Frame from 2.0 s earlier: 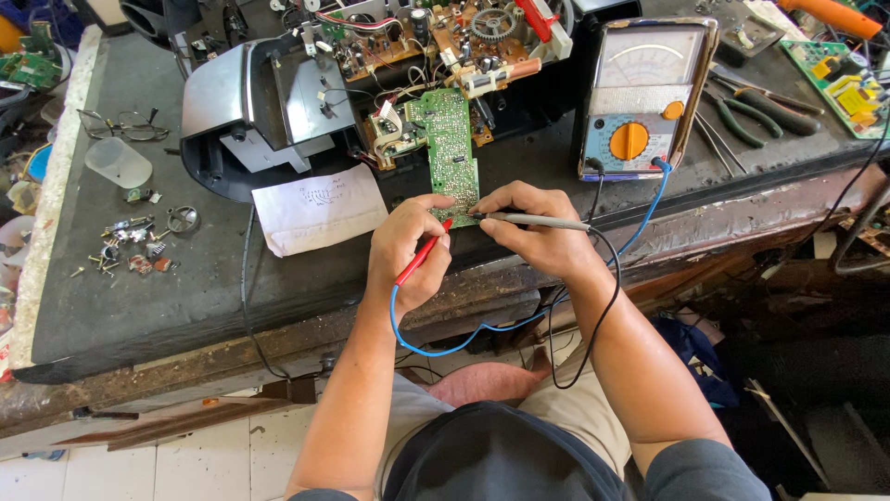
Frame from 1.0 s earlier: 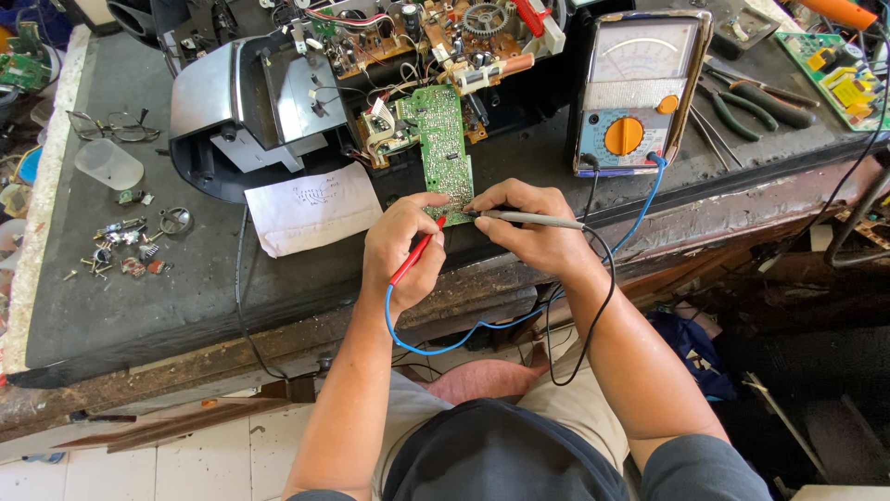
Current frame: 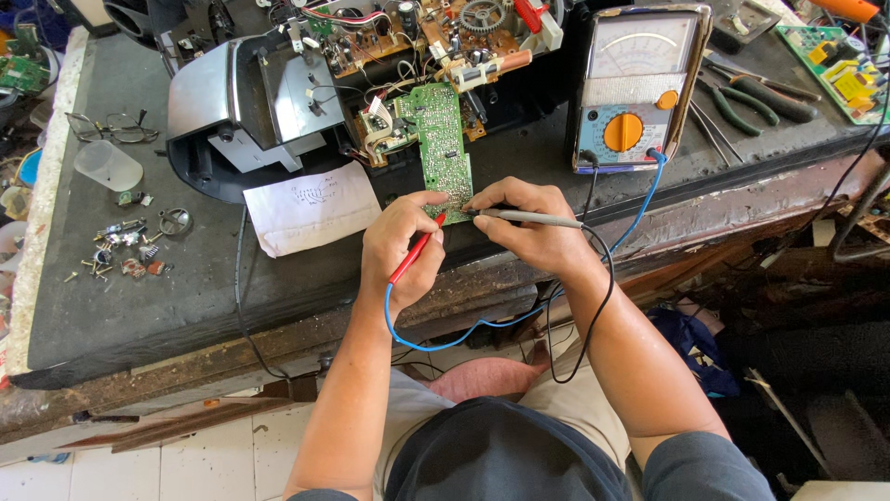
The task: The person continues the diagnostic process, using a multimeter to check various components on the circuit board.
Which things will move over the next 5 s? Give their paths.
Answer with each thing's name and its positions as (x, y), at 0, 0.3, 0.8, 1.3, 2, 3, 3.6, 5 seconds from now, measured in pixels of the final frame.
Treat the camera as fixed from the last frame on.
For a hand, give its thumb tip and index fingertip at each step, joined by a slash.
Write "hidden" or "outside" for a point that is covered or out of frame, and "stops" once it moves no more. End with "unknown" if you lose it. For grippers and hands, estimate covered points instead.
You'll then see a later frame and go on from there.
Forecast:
grey multimeter probe with black lead: (527, 216) (527, 217) (527, 218) (528, 218) (524, 229) (505, 267) (504, 267) (515, 266)
right hand: (476, 218)/(472, 203) (478, 217)/(471, 202) (477, 218)/(472, 202) (477, 219)/(472, 205) (472, 220)/(471, 206) (463, 237)/(463, 229) (462, 239)/(464, 226) (470, 238)/(472, 223)

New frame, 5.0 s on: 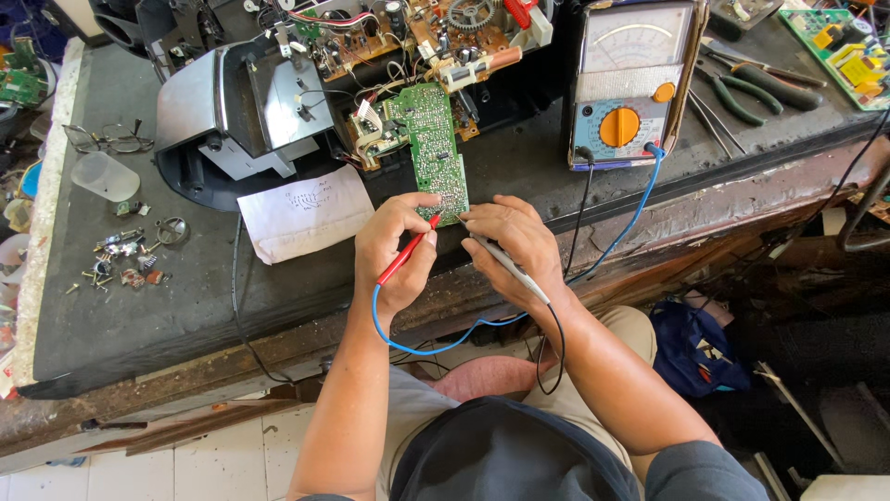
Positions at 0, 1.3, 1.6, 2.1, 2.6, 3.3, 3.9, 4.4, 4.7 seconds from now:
red multimeter probe with blue lead: (406, 252) (392, 220) stops
grey multimeter probe with black lead: (510, 267) (510, 262) (515, 266) (510, 262) (590, 340) (586, 413) (582, 409) (560, 393) (522, 293)
left hand: (431, 229)/(426, 235) (416, 209)/(400, 181) (416, 208)/(404, 184) (417, 207)/(409, 183) (419, 207)/(409, 183) stops
right hand: (464, 239)/(466, 224) (472, 235)/(476, 219) (474, 236)/(476, 223) (469, 234)/(473, 218) (541, 323)/(542, 305) (560, 396)/(551, 386) (551, 393)/(549, 382) (513, 372)/(506, 356) (478, 263)/(474, 242)

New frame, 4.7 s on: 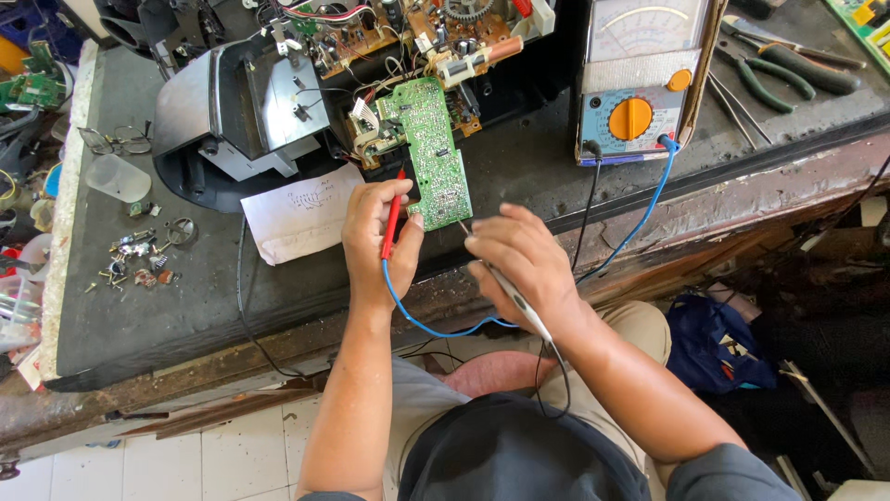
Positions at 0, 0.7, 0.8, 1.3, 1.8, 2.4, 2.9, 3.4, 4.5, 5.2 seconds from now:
red multimeter probe with blue lead: (392, 220) (383, 219) (381, 221) (374, 227) (398, 240) (370, 228) (340, 214) (395, 237) (389, 216) (389, 214)
grey multimeter probe with black lead: (516, 296) (512, 296) (512, 299) (527, 282) (530, 261) (503, 260) (515, 261) (515, 226) (493, 275) (494, 274)
long green circuit board: (432, 150) (443, 152) (443, 153) (441, 163) (442, 159) (414, 143) (410, 143) (417, 151) (422, 145) (424, 144)
left hand: (417, 213)/(408, 184) (418, 210)/(398, 182) (417, 211)/(400, 185) (407, 219)/(394, 192) (425, 228)/(418, 206) (389, 212)/(387, 191) (364, 198)/(368, 176) (426, 225)/(413, 205) (419, 208)/(405, 190) (414, 208)/(403, 187)
right hand: (471, 266)/(467, 244) (467, 268)/(464, 243) (468, 272)/(463, 247) (496, 256)/(488, 226) (485, 231)/(494, 200) (449, 251)/(460, 207) (464, 249)/(465, 210) (462, 211)/(467, 169) (457, 251)/(457, 238) (458, 246)/(458, 235)

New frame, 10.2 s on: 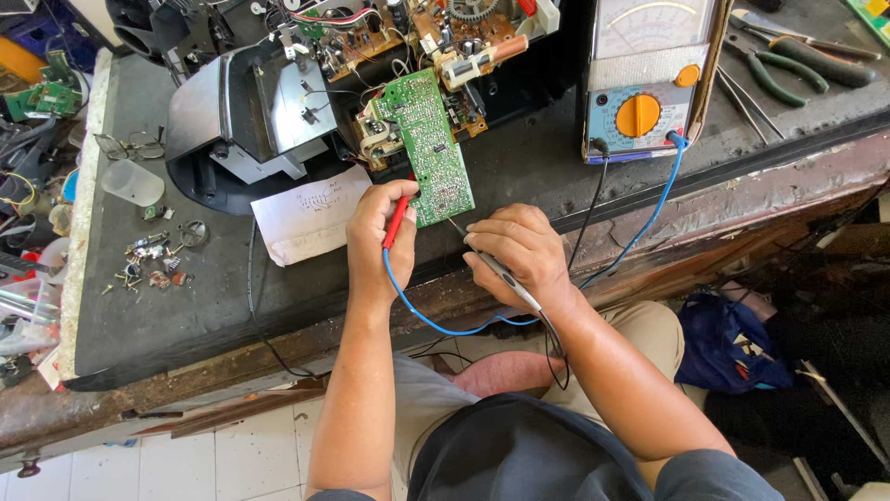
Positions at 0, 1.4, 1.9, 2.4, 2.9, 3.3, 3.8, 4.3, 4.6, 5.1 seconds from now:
grey multimeter probe with black lead: (506, 277) (508, 280) (507, 279) (507, 278) (507, 279) (508, 279) (508, 279) (508, 279) (508, 278) (516, 257)
right hand: (467, 253)/(467, 240) (468, 255)/(469, 242) (469, 255)/(469, 244) (469, 254)/(469, 243) (467, 253)/(469, 244) (468, 253)/(470, 244) (469, 254)/(469, 243) (469, 253)/(469, 243) (469, 255)/(469, 242) (478, 230)/(479, 216)

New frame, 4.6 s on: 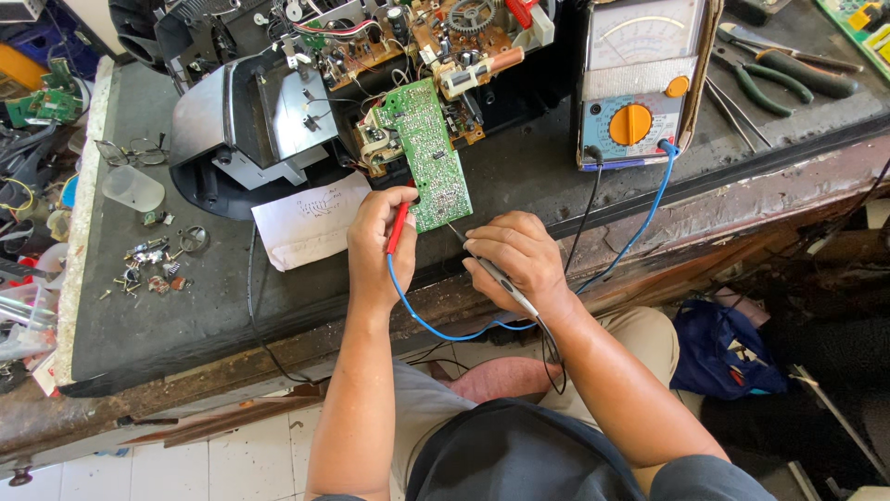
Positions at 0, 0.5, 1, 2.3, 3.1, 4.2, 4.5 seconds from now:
red multimeter probe with blue lead: (398, 224) (402, 227) (391, 244) (412, 247) stops
grey multimeter probe with black lead: (505, 283) (513, 262) (509, 259) stops
left hand: (406, 217)/(415, 195) (405, 217)/(411, 194) (404, 228)/(412, 213) (431, 230)/(431, 229) stops
right hand: (466, 260)/(467, 247) (476, 235)/(477, 221) (473, 232)/(472, 217) (470, 229)/(469, 211) stops

